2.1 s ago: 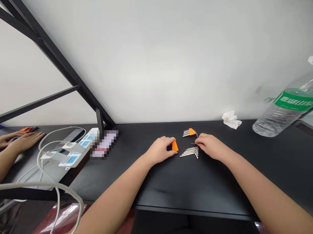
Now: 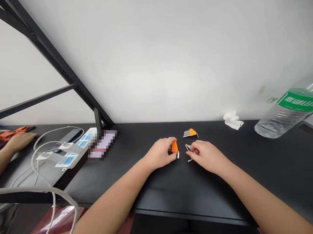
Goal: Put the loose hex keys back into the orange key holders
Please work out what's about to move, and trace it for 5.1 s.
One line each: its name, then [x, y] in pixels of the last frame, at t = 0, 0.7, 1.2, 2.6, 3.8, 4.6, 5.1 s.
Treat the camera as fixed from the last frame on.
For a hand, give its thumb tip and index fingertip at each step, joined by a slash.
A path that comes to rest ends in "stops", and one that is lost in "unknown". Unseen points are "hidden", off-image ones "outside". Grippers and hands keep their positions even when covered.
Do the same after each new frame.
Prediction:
orange hex key holder: [175, 147] [174, 146] [175, 147] [179, 152] [175, 148] [180, 152] [180, 153]
silver hex key: [189, 149] [185, 149] [185, 149] [181, 154] hidden hidden hidden
left hand: [174, 153]/[178, 142] [174, 152]/[178, 141] [176, 152]/[180, 142] [179, 157]/[184, 146] [177, 154]/[180, 142] [182, 159]/[185, 151] [182, 160]/[186, 151]
right hand: [188, 152]/[194, 157] [193, 150]/[194, 154] [193, 148]/[193, 154] [183, 153]/[183, 155] [193, 150]/[194, 156] [182, 154]/[184, 154] [183, 157]/[186, 156]

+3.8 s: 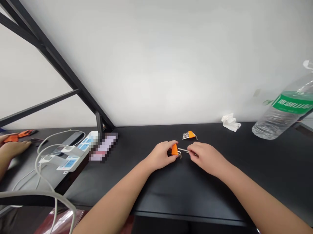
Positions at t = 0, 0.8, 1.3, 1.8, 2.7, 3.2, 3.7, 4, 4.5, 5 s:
orange hex key holder: [175, 150] [179, 154] [179, 155] [178, 152] [173, 149] [175, 152] [178, 154] [175, 151] stops
silver hex key: hidden hidden hidden [189, 152] [186, 150] [183, 150] [181, 154] hidden hidden hidden
silver hex key: hidden hidden hidden hidden hidden hidden hidden hidden [193, 157] [182, 149]
left hand: [177, 156]/[179, 144] [181, 160]/[184, 153] [181, 162]/[185, 153] [178, 158]/[183, 143] [171, 155]/[176, 145] [177, 158]/[179, 149] [181, 160]/[183, 153] [176, 156]/[180, 145] [176, 156]/[179, 145] [178, 158]/[180, 147]
right hand: [192, 152]/[193, 158] [181, 156]/[183, 156] [182, 159]/[185, 158] [190, 153]/[194, 157] [195, 152]/[196, 156] [190, 153]/[189, 158] [180, 154]/[186, 154] [193, 152]/[194, 155] [202, 158]/[201, 161] [189, 151]/[187, 155]

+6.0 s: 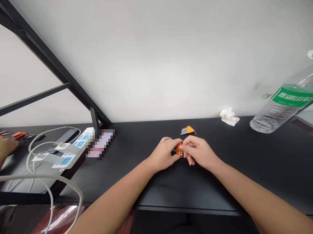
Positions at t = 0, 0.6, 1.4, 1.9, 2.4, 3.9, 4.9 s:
small silver hex key: hidden hidden hidden hidden [191, 146] [193, 147] [183, 145]
left hand: [181, 153]/[183, 148] [180, 154]/[181, 143] [183, 155]/[183, 147] [183, 156]/[183, 143] [180, 155]/[177, 140] stops
right hand: [181, 145]/[184, 149] [187, 145]/[188, 149] [182, 150]/[185, 152] [183, 144]/[189, 147] [199, 147]/[199, 150] [202, 148]/[202, 153] [191, 147]/[190, 151]

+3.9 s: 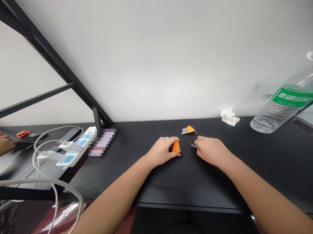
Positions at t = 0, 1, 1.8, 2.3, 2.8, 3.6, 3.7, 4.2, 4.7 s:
small silver hex key: [194, 146] [184, 144] hidden hidden hidden hidden hidden hidden hidden
small silver hex key: hidden hidden hidden [195, 149] [184, 146] [183, 144] [183, 143] [183, 143] hidden
left hand: [180, 155]/[180, 141] [181, 155]/[180, 140] [184, 155]/[182, 142] [183, 154]/[182, 141] [184, 155]/[182, 142] stops
right hand: [203, 148]/[203, 152] [192, 146]/[191, 150] [187, 142]/[190, 147] [201, 150]/[201, 153] [191, 151]/[191, 152] [189, 146]/[190, 150] [187, 145]/[188, 150] [181, 143]/[186, 146] [182, 141]/[185, 149]

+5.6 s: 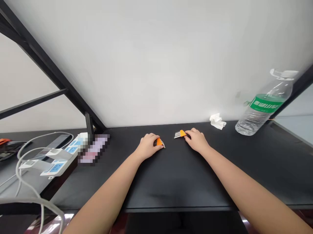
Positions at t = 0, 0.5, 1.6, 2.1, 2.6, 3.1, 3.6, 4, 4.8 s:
orange hex key holder: [182, 133] [173, 146] [170, 150] [169, 151] [164, 152] stops
bunch of silver hex keys: [178, 135] [169, 148] [174, 147] [176, 146] [183, 147] [184, 147] [183, 147] [178, 150] [179, 149]
left hand: [163, 146]/[161, 138] [177, 156]/[172, 148] [172, 155]/[166, 154] [170, 157]/[165, 155] [165, 156]/[159, 155] stops
right hand: [186, 136]/[185, 135] [178, 146]/[179, 149] [177, 146]/[178, 149] [182, 146]/[184, 151] [190, 144]/[193, 148] [191, 147]/[195, 148] [190, 148]/[191, 149] [185, 151]/[186, 154] [186, 145]/[183, 147]

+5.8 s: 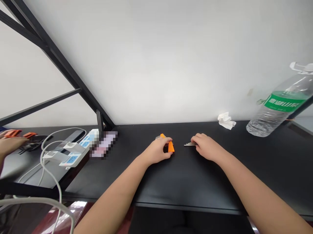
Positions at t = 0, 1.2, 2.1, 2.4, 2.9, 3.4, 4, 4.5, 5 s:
bunch of silver hex keys: [190, 144] [196, 142] [196, 141] [194, 144] [191, 144] hidden hidden [192, 142] hidden
large silver hex key: hidden hidden hidden hidden [190, 146] [181, 148] [179, 151] stops
silver hex key: hidden hidden hidden hidden hidden hidden hidden [191, 147] [181, 146]
left hand: [171, 154]/[173, 141] [172, 153]/[171, 147] [171, 153]/[171, 148] [171, 153]/[171, 147] [169, 153]/[173, 143] [171, 152]/[174, 141] [175, 153]/[178, 144] [171, 151]/[174, 139] [173, 152]/[175, 141]
right hand: [198, 145]/[192, 146] [203, 136]/[203, 140] [204, 139]/[201, 141] [200, 145]/[199, 145] [199, 147]/[199, 150] [189, 148]/[190, 151] [184, 147]/[183, 148] [200, 149]/[200, 151] [189, 147]/[190, 150]

